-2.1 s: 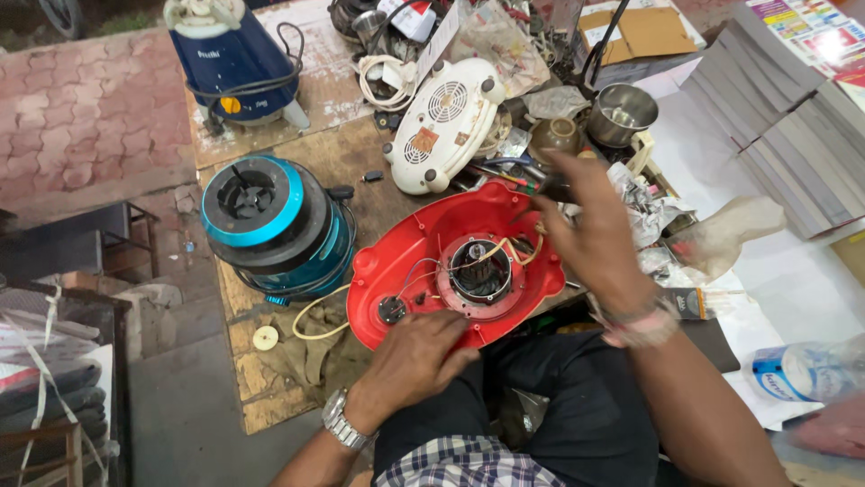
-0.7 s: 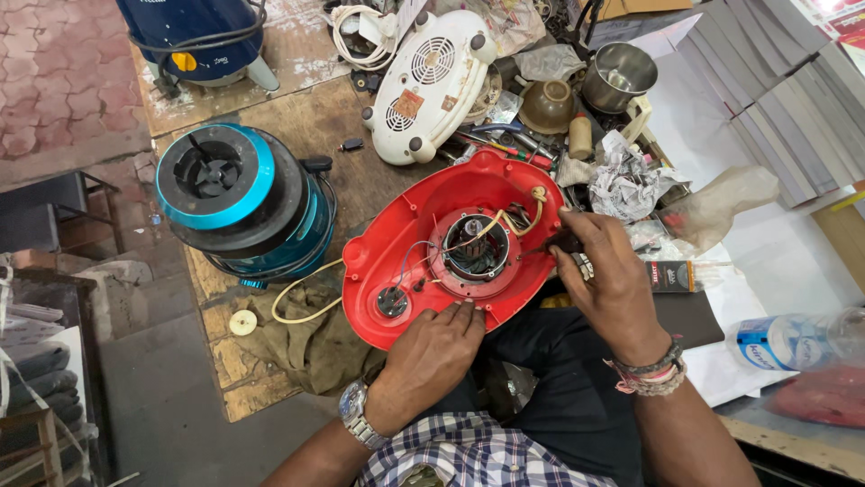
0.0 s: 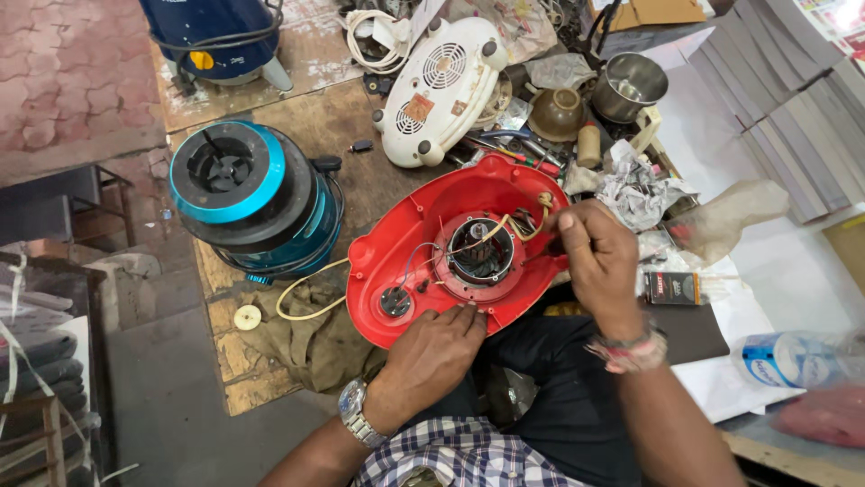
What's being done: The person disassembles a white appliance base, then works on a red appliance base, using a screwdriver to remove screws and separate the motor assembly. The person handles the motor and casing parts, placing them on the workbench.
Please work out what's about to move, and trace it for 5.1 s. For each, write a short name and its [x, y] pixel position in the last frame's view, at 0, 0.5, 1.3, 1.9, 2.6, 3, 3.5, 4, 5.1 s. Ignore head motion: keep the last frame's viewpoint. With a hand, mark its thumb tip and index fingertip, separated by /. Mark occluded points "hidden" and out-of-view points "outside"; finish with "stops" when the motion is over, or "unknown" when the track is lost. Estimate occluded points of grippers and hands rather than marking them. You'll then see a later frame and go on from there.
left hand: [466, 343]/[476, 315] [471, 348]/[480, 315] [468, 342]/[475, 320] [474, 351]/[474, 331] [472, 352]/[472, 335] [474, 352]/[474, 330] [469, 356]/[470, 339] [472, 355]/[466, 343] [378, 319]/[396, 304]
right hand: [563, 215]/[555, 217] [561, 204]/[546, 208] [543, 210]/[545, 227] [540, 208]/[538, 222] [564, 209]/[555, 221] [562, 218]/[549, 219] [537, 223]/[527, 219] [516, 242]/[543, 229] [553, 244]/[542, 195]

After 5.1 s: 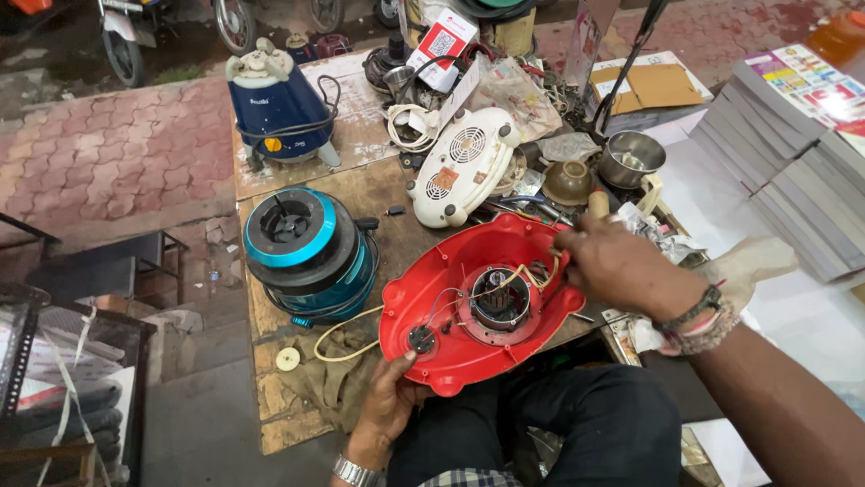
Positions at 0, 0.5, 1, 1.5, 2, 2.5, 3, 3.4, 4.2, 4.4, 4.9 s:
red plastic appliance housing: [480, 303] [490, 291] [486, 295] [476, 294] [463, 288] [399, 230] [382, 176] [385, 150] [374, 146] [366, 149] [379, 146]
black-handled screwdriver: hidden hidden hidden hidden hidden [611, 201] [660, 252] [601, 290] [591, 295] stops
left hand: [407, 353]/[423, 341] [404, 349]/[415, 332] [403, 352]/[418, 334] [395, 346]/[408, 318] [381, 341]/[399, 313] [331, 330]/[335, 278] [354, 294]/[347, 252] [390, 239]/[378, 217] [390, 207]/[391, 198] [374, 191]/[385, 189] [433, 258]/[430, 250]
right hand: [565, 279]/[553, 238] [541, 231]/[563, 151] [559, 275]/[546, 262] [553, 252]/[570, 242] [540, 257]/[544, 239] [603, 220]/[624, 177] [686, 260]/[705, 250] [624, 300]/[632, 292] [607, 303]/[614, 295] stops

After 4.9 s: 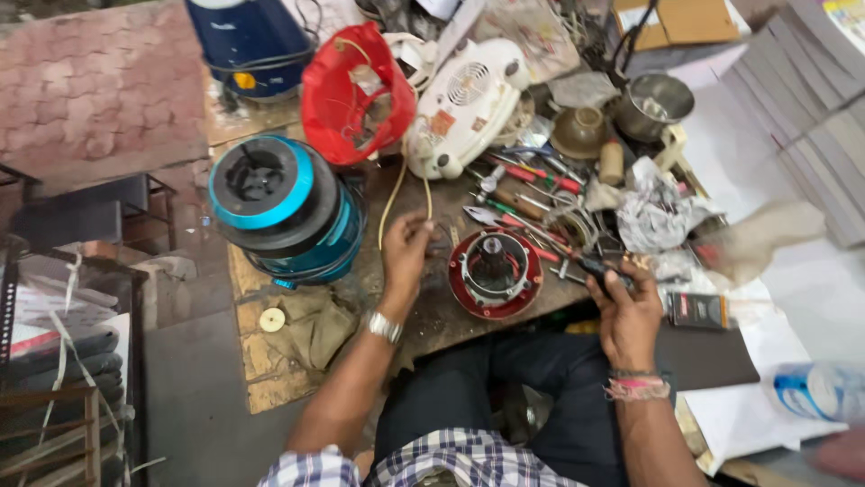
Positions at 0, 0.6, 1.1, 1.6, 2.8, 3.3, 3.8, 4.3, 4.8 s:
grey metal motor: [495, 265] [502, 273] [503, 265] [506, 264] [481, 252] [479, 241] [430, 230] [395, 286] [423, 296]
round red motor cover: [495, 284] [495, 284] [520, 284] [524, 279] [510, 274] [513, 274] [531, 246] [508, 234] [474, 208]
black-handled screwdriver: [600, 269] [566, 269] hidden hidden hidden hidden hidden [530, 276] [530, 276]
left hand: [429, 226]/[427, 216] [513, 314]/[475, 250] [519, 294]/[488, 235] [526, 303]/[481, 231] [504, 274]/[463, 222] [504, 262]/[460, 207] [453, 246]/[397, 203] [410, 294]/[357, 263] [429, 295]/[387, 265]
right hand: [612, 278]/[623, 269] [554, 267]/[560, 253] [538, 278]/[544, 264] [536, 280]/[544, 266] [533, 271]/[541, 257] [521, 281]/[529, 252] [541, 268]/[548, 246] [537, 250]/[532, 232] [513, 249]/[519, 223]

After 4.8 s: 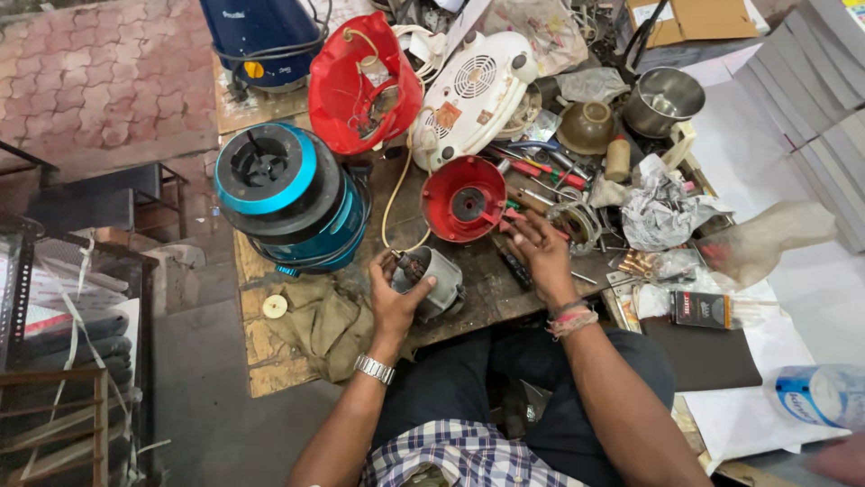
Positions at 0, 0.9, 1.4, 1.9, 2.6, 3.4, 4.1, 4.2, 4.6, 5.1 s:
grey metal motor: [427, 281] [452, 270] [450, 250] [450, 241] [468, 247] [482, 262] [486, 266] stops
left hand: [432, 279]/[392, 249] [427, 252]/[424, 250] [419, 231]/[431, 226] [419, 223]/[423, 219] [447, 231]/[430, 226] [497, 287]/[477, 236] [497, 265]/[482, 245] [498, 270]/[484, 248] [498, 270]/[480, 231] [272, 256]/[236, 250]
right hand: [519, 237]/[526, 211] [536, 278]/[537, 253] [509, 278]/[507, 264] [502, 270]/[504, 268] [488, 279]/[501, 243] [478, 293]/[506, 233] [477, 296]/[506, 242] [480, 296]/[512, 246] [476, 284]/[509, 237] [476, 290]/[517, 236]

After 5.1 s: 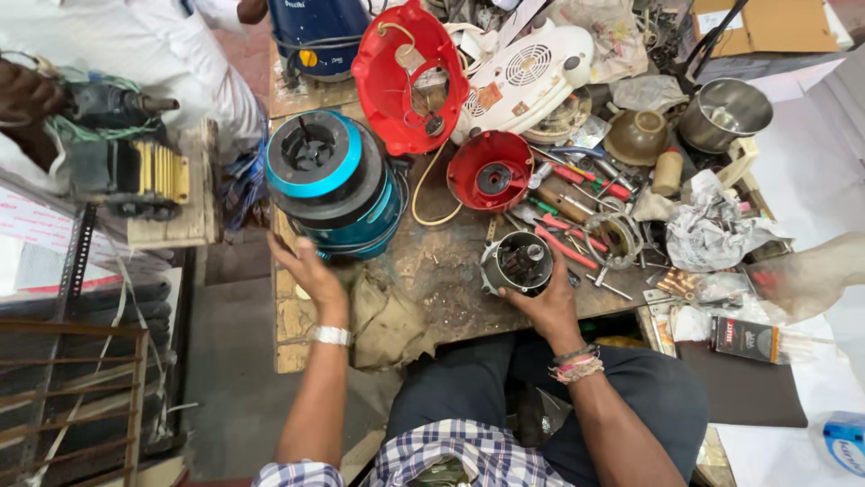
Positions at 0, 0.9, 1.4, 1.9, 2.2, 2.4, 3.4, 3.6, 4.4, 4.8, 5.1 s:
grey metal motor: [519, 264] [517, 260] [518, 258] [513, 261] [509, 264] [509, 264] [535, 266] [598, 258] [713, 238] [685, 240] [658, 236]
teal and black mixer base: [334, 185] [337, 139] [352, 123] [363, 118] stops
olive cloth rag: [385, 318] [385, 318] [385, 318] [346, 301] [370, 317] [370, 317] [370, 317] [370, 317] [370, 317] [371, 313] [354, 310]
small cream plastic disc: [306, 288] [306, 288] [306, 288] [306, 288] [306, 288] [310, 283] [329, 256] [468, 283] [641, 279] stops
left hand: [306, 240]/[273, 231] [355, 183]/[296, 182] [340, 164]/[308, 158] [413, 318]/[391, 285] [347, 303]/[323, 294] [322, 310]/[296, 304] [332, 270]/[316, 259] [465, 300]/[460, 287] [505, 308]/[506, 295] [406, 331]/[387, 285] [433, 272]/[425, 252]
right hand: [502, 292]/[549, 242] [501, 287]/[547, 238] [502, 287]/[545, 240] [498, 288]/[545, 238] [494, 294]/[538, 240] [496, 291]/[539, 242] [515, 298]/[568, 244] [572, 295]/[644, 243] [677, 259]/[757, 238] [663, 256]/[733, 233] [637, 256]/[700, 229]

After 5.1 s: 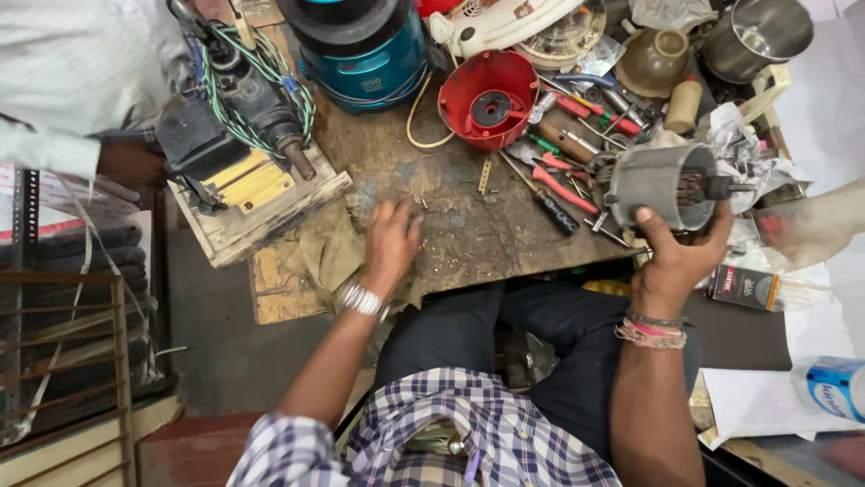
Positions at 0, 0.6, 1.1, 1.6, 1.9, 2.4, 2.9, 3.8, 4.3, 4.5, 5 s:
grey metal motor: [665, 188] [632, 193] [612, 190] [599, 192] [569, 199] [495, 227] [494, 231] [525, 238] [520, 243] [520, 242] [533, 253]
left hand: [419, 220]/[410, 197] [457, 204]/[448, 197] [474, 182]/[468, 178] [453, 187]/[457, 176] [452, 205]/[452, 197] [456, 216]/[456, 205] [460, 215]/[458, 205] [538, 269]/[534, 236] [523, 280]/[520, 229] [524, 282]/[524, 224] [535, 286]/[528, 215]
right hand: [639, 209]/[712, 181] [605, 214]/[678, 183] [586, 215]/[663, 186] [576, 218]/[646, 183] [550, 226]/[609, 185] [499, 238]/[519, 212] [480, 253]/[530, 201] [572, 211]/[572, 205] [569, 209]/[572, 203] [563, 212]/[566, 206] [704, 243]/[713, 237]

